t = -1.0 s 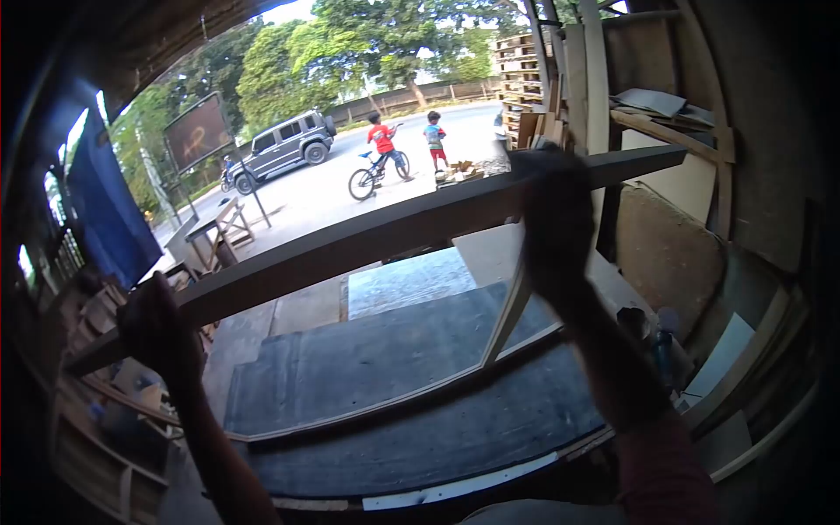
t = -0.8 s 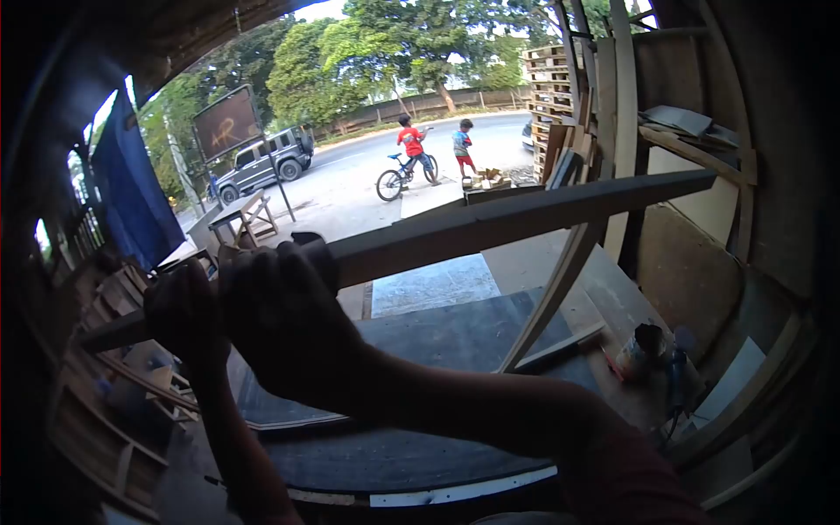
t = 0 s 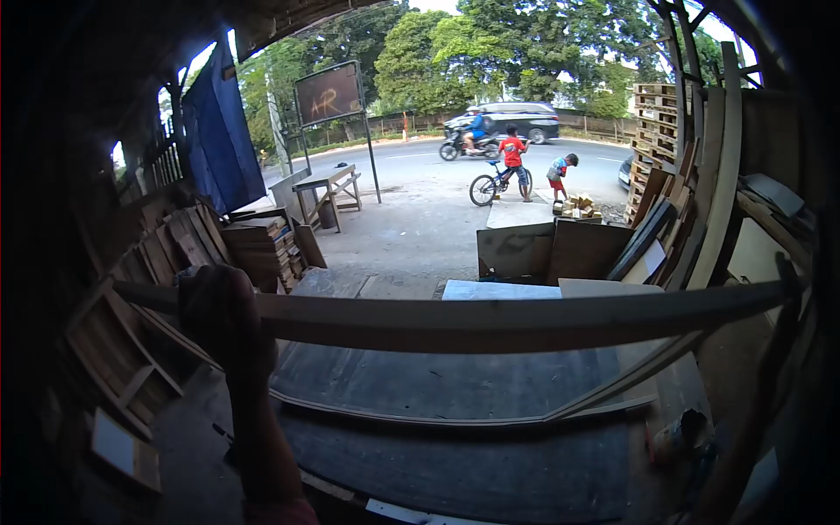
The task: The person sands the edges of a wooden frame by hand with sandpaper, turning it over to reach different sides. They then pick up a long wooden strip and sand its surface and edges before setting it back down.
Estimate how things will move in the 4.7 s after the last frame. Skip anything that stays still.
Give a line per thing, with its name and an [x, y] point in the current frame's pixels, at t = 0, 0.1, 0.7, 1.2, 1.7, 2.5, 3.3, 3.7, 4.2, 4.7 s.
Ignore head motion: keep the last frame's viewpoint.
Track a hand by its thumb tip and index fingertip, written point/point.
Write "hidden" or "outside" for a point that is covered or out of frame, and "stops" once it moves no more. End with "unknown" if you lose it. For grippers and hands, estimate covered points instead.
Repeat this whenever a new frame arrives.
wooden frame: [446, 324] [451, 289] [507, 200] [429, 183] [448, 440] [431, 458] [350, 209] [365, 201] [355, 207] [350, 211]
piece of sandpaper: [785, 272] [735, 249] [635, 196] [649, 191] [660, 187] hidden [507, 214] [516, 202] [513, 213] [516, 218]
left hand: [247, 271]/[240, 297] [255, 243]/[251, 272] [308, 190]/[302, 194] [319, 181]/[307, 179] [313, 180]/[302, 188] [361, 173]/[353, 186] [499, 182]/[474, 211] [506, 182]/[475, 199] [506, 189]/[478, 203] [505, 197]/[480, 211]
right hand: [790, 301]/[789, 267] [737, 287]/[737, 243] [620, 221]/[616, 189] [521, 207]/[516, 188] [682, 201]/[670, 179] [541, 206]/[530, 178] unknown

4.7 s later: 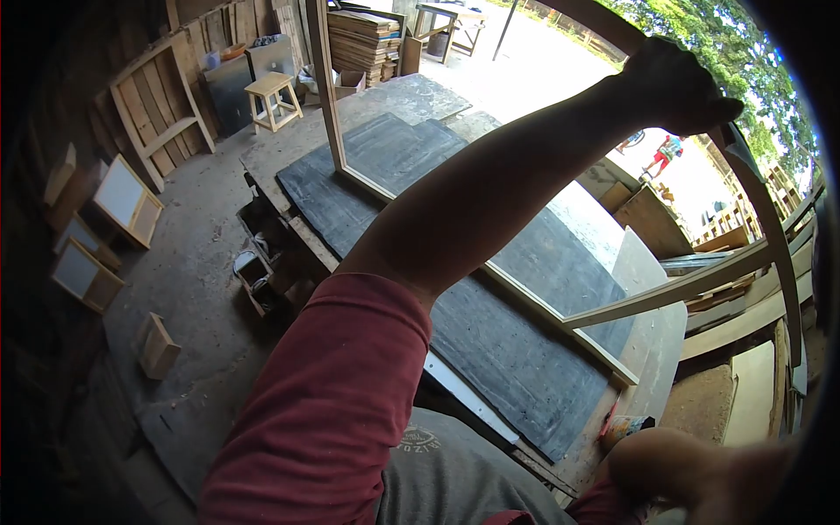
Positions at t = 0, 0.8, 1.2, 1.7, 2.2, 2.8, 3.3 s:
wooden frame: [604, 24] [555, 16] [553, 245] [574, 245] [761, 192] [761, 190] [694, 104]
piece of sandpaper: [723, 134] [738, 137] [759, 159] [752, 134] [743, 108] [796, 252] hidden
left hand: [734, 116]/[694, 109] [718, 82]/[665, 73] [708, 70]/[661, 68] [696, 60]/[667, 54] [746, 99]/[735, 100] [775, 248]/[786, 255] [739, 193]/[738, 175]

